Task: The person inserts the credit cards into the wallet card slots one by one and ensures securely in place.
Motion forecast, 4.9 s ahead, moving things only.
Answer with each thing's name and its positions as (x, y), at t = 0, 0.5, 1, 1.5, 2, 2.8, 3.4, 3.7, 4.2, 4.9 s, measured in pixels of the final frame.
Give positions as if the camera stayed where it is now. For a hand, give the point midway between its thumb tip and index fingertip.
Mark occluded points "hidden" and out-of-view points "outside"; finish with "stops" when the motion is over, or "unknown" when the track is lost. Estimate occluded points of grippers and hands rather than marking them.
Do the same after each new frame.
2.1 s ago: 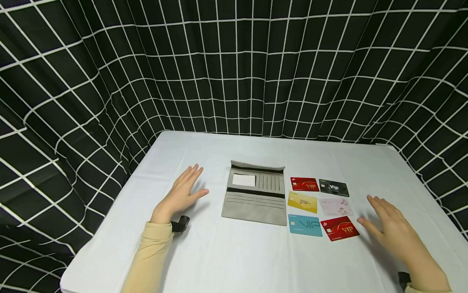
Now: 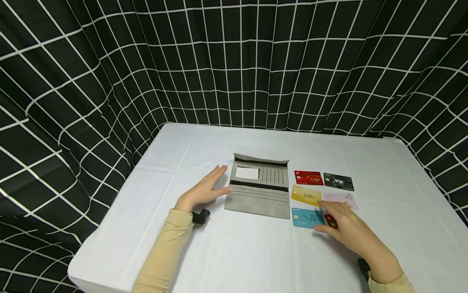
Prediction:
teal VIP card: (309, 218) (309, 218) (309, 218) (309, 218) (309, 218) (309, 217) (310, 216) (310, 215) (309, 217) (301, 209)
right hand: (320, 216) (319, 218) (319, 219) (319, 219) (321, 218) (320, 219) (321, 220) (321, 219) (320, 217) (314, 208)

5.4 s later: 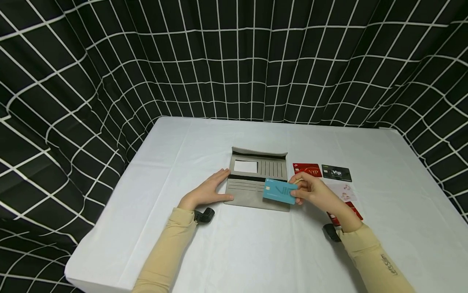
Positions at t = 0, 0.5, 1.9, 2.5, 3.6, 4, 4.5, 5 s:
teal VIP card: (280, 191) (265, 184) (243, 181) (242, 181) (243, 183) (242, 185) stops
right hand: (295, 189) (279, 180) (256, 178) (256, 178) (255, 181) (255, 184) (253, 188) (251, 191)

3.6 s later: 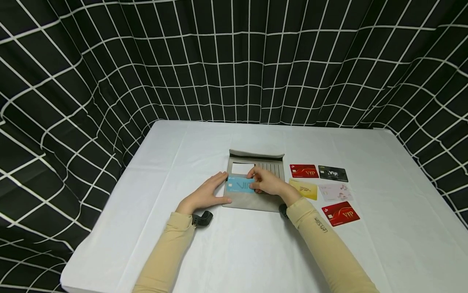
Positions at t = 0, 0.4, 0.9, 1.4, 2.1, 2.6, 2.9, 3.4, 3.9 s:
right hand: (253, 183) (252, 185) (251, 189) (249, 193) (250, 195) (252, 196) (252, 196) (252, 194) (266, 188)

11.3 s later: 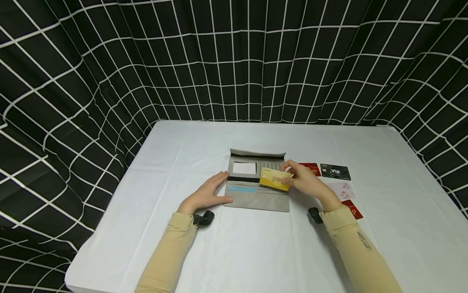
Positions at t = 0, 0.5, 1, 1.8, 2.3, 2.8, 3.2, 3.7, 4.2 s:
yellow VIP card: (276, 179) (256, 174) (245, 175) (243, 178) (243, 180) stops
right hand: (285, 177) (266, 170) (255, 173) (253, 176) (252, 176) (252, 177) (252, 179) (251, 181) (246, 186)

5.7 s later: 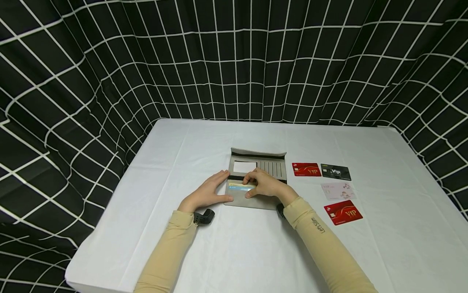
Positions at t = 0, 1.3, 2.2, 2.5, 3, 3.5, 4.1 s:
right hand: (249, 192) (250, 192) (266, 184) (286, 176) (303, 167) (312, 164) (316, 166)

